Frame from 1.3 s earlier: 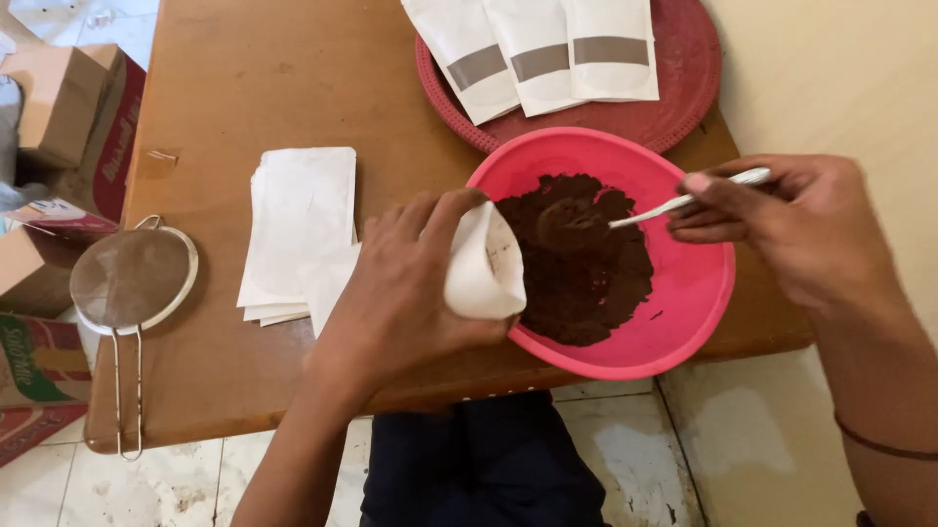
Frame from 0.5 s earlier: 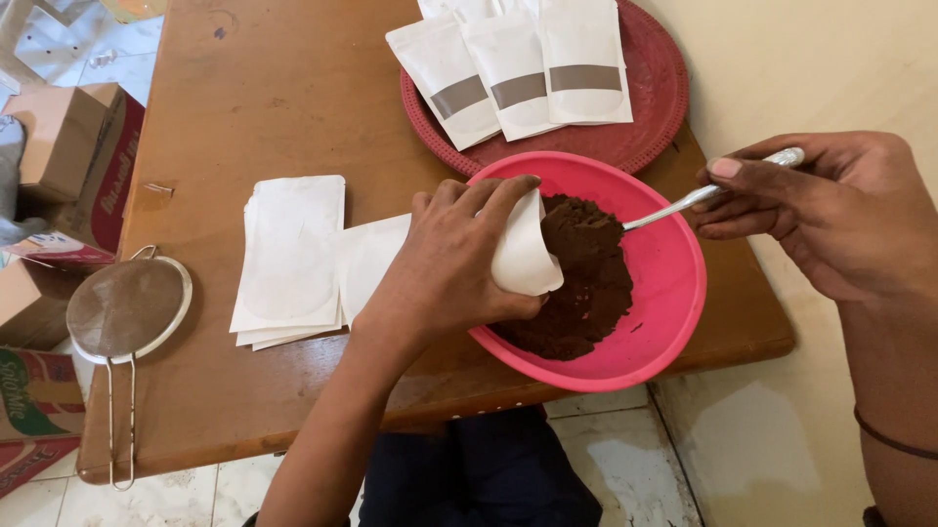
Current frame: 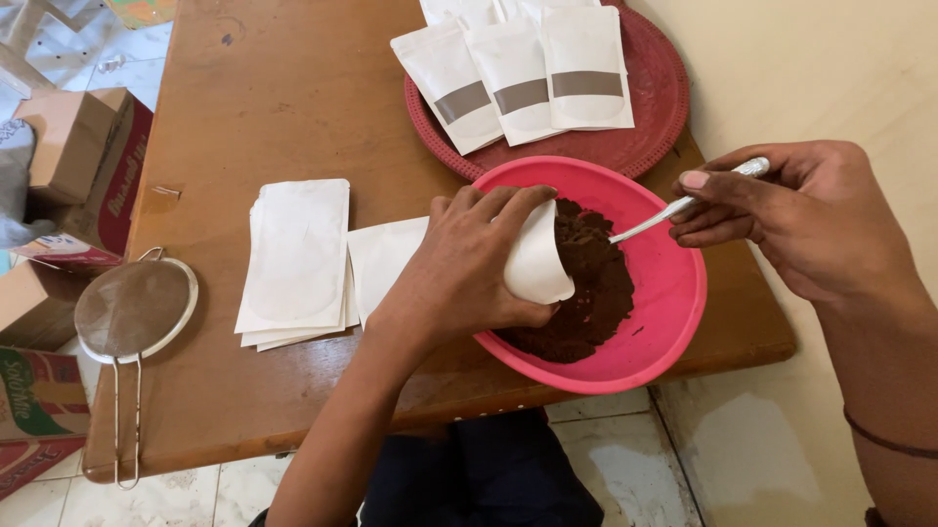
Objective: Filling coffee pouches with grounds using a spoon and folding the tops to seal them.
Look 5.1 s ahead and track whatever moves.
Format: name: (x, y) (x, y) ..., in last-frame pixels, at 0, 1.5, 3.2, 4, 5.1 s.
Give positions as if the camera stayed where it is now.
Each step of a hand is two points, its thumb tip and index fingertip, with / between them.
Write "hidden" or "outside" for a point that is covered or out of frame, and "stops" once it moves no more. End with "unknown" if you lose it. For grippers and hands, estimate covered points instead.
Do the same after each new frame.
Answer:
white paper pouch with window: (506, 259) (582, 192) (472, 203) (363, 241) (439, 266)
metal spoon: (660, 218) (694, 205) (771, 170) (589, 266) (637, 219)
left hand: (552, 314)/(551, 201) (659, 245)/(569, 106) (564, 244)/(455, 87) (439, 256)/(361, 147) (537, 293)/(480, 178)
right hand: (690, 178)/(688, 181) (763, 272)/(725, 228) (879, 276)/(868, 231) (602, 259)/(603, 252) (674, 199)/(672, 187)

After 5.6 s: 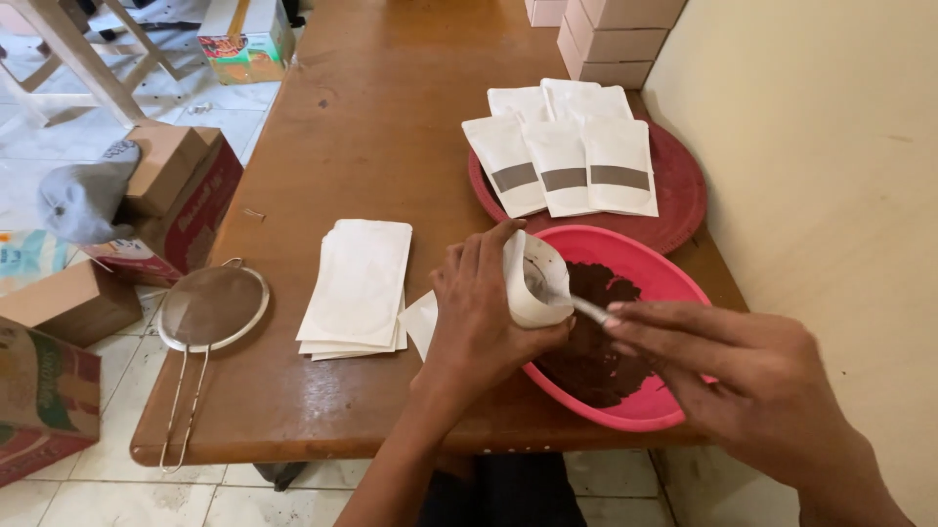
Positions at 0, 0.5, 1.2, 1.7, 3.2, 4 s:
white paper pouch with window: (513, 290) (494, 304) (410, 320) (420, 346) (490, 312) (459, 324)
metal spoon: (589, 309) (574, 328) (670, 334) (716, 376) stops
pink bowl of coffee grounds: (613, 326) (613, 326) (613, 326) (606, 324) (695, 321) (695, 321)
left hand: (568, 324)/(516, 229) (555, 345)/(502, 238) (470, 327)/(358, 221) (385, 324)/(400, 231) (451, 327)/(468, 304) (476, 391)/(468, 396)
right hand: (639, 357)/(617, 328) (645, 376)/(618, 354) (686, 326)/(694, 321) (530, 423)/(554, 390) (491, 413)/(496, 384) (471, 415)/(480, 402)

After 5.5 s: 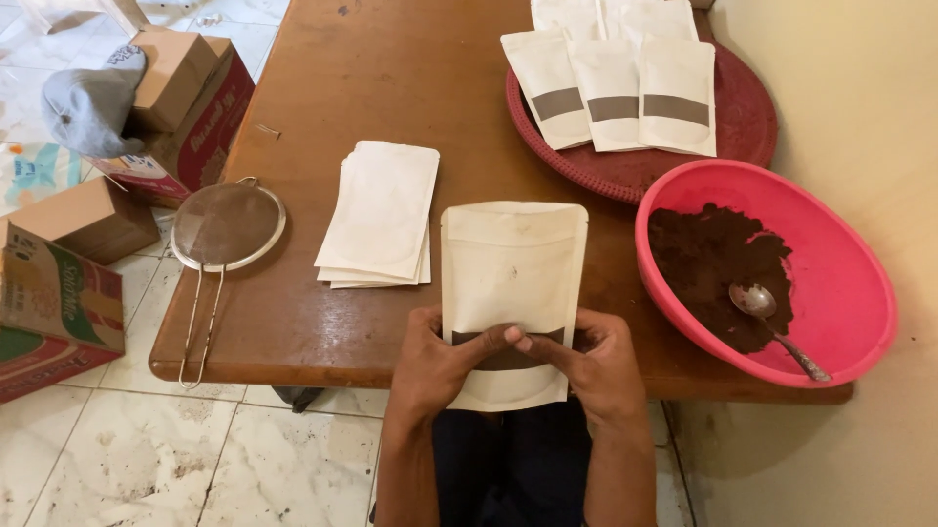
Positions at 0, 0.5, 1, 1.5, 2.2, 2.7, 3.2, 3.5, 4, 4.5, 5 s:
white paper pouch with window: (511, 303) (514, 314) (521, 324) (503, 344) (503, 351) (539, 297) (512, 240) (527, 240) (527, 252) (533, 258) (529, 264)
left hand: (531, 329)/(512, 329) (534, 316)/(504, 345) (548, 325)/(513, 325) (501, 265)/(486, 321) (435, 254)/(428, 242) (524, 383)/(514, 346) (522, 350)/(504, 297) (527, 345)/(512, 309) (543, 346)/(528, 318) (544, 323)/(526, 329) (554, 319)/(530, 311)
right hand: (516, 341)/(525, 314) (524, 329)/(537, 307) (528, 330)/(541, 307) (511, 347)/(519, 318) (504, 351)/(507, 329) (549, 301)/(560, 283) (527, 344)/(541, 313) (531, 333)/(544, 307) (543, 329)/(553, 310) (540, 313)/(551, 301) (539, 305)/(545, 303)

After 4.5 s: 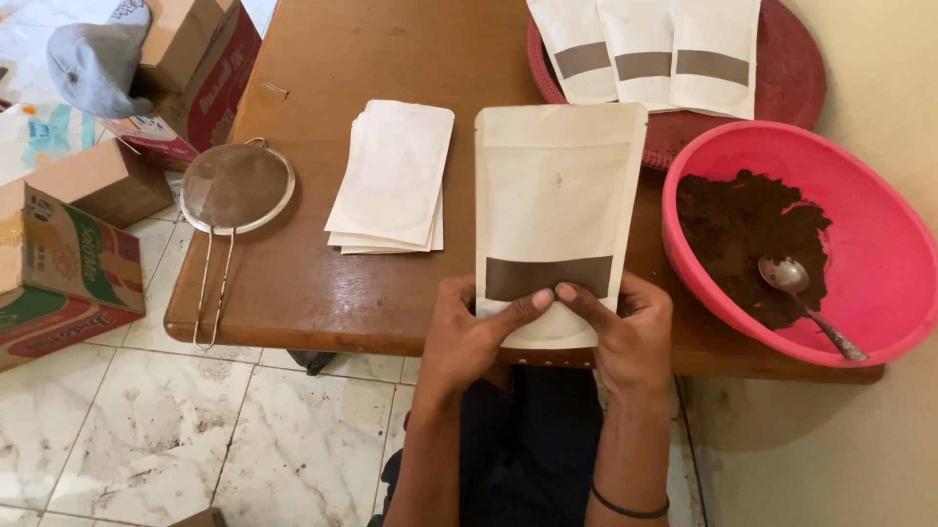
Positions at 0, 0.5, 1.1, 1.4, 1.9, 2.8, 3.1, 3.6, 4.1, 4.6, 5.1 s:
white paper pouch with window: (554, 225) (550, 232) (547, 272) (545, 275) (549, 305) (538, 341) (538, 339) (539, 339) (544, 336) (545, 330) (545, 327)
left hand: (564, 294)/(544, 299) (575, 289)/(549, 281) (563, 307)/(538, 295) (539, 283)/(522, 303) (554, 306)/(527, 303) (554, 292)/(528, 306) (541, 294)/(522, 306) (543, 300)/(529, 303) (548, 300)/(530, 300) (537, 288)/(522, 292) (541, 284)/(519, 277)
right hand: (559, 284)/(570, 272) (559, 275)/(565, 274) (550, 294)/(563, 280) (569, 285)/(567, 279) (551, 315)/(571, 290) (542, 296)/(560, 292) (550, 294)/(565, 298) (551, 295)/(562, 295) (556, 296)/(574, 288) (568, 293)/(582, 281) (575, 286)/(590, 271)

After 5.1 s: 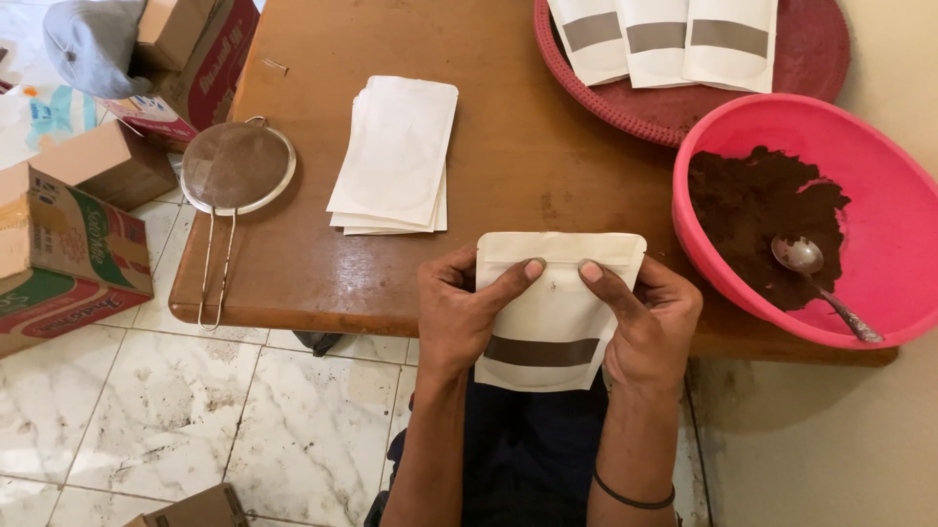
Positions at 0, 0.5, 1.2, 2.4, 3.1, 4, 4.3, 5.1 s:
white paper pouch with window: (550, 309) (550, 306) (550, 302) (557, 296) (553, 269) (557, 232) (562, 222) (551, 172)
left hand: (545, 265)/(523, 257) (537, 260)/(517, 257) (520, 252)/(498, 241) (572, 274)/(544, 278) (532, 251)/(518, 258) (547, 252)/(528, 256) (537, 239)/(526, 253) (551, 270)/(533, 233)
right hand: (581, 267)/(596, 252) (591, 263)/(604, 252) (609, 255)/(621, 246) (621, 255)/(594, 278) (557, 254)/(569, 252) (565, 239)/(569, 237) (587, 238)/(575, 247) (547, 259)/(565, 244)

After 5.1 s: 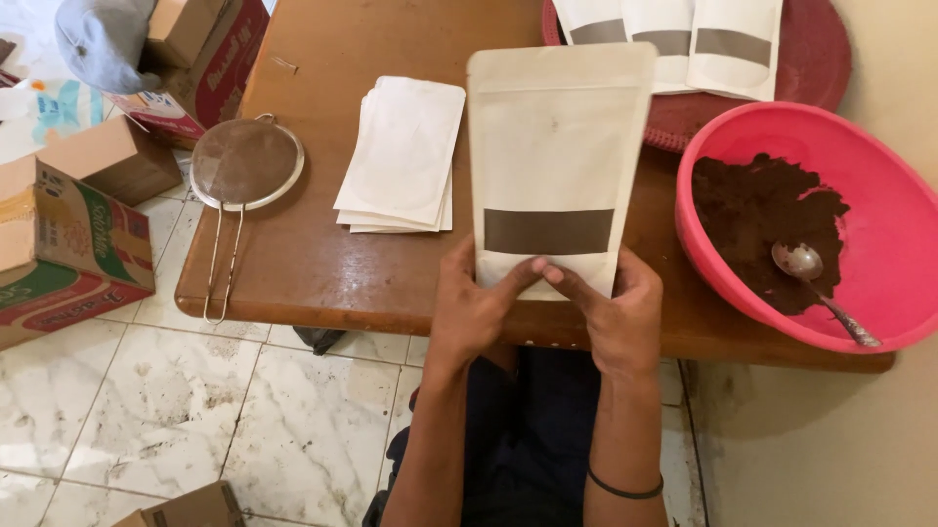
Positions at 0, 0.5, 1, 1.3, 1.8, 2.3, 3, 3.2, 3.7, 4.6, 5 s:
white paper pouch with window: (555, 173) (566, 155) (557, 156) (498, 178) (501, 156) (536, 161) (551, 182) (553, 191) (556, 217) (562, 253) (560, 258)
left hand: (555, 270)/(537, 233) (562, 278)/(529, 226) (530, 276)/(514, 184) (528, 236)/(516, 239) (556, 290)/(531, 278) (518, 244)/(510, 283) (554, 267)/(529, 262) (539, 252)/(519, 267) (531, 247)/(519, 277) (587, 305)/(550, 288) (583, 290)/(548, 282)
right hand: (550, 258)/(568, 244) (558, 261)/(584, 237) (557, 273)/(570, 249) (542, 278)/(606, 218) (540, 285)/(563, 252) (575, 237)/(568, 232) (536, 274)/(567, 242) (567, 256)/(571, 261) (606, 257)/(595, 265) (555, 269)/(578, 249) (550, 268)/(578, 243)

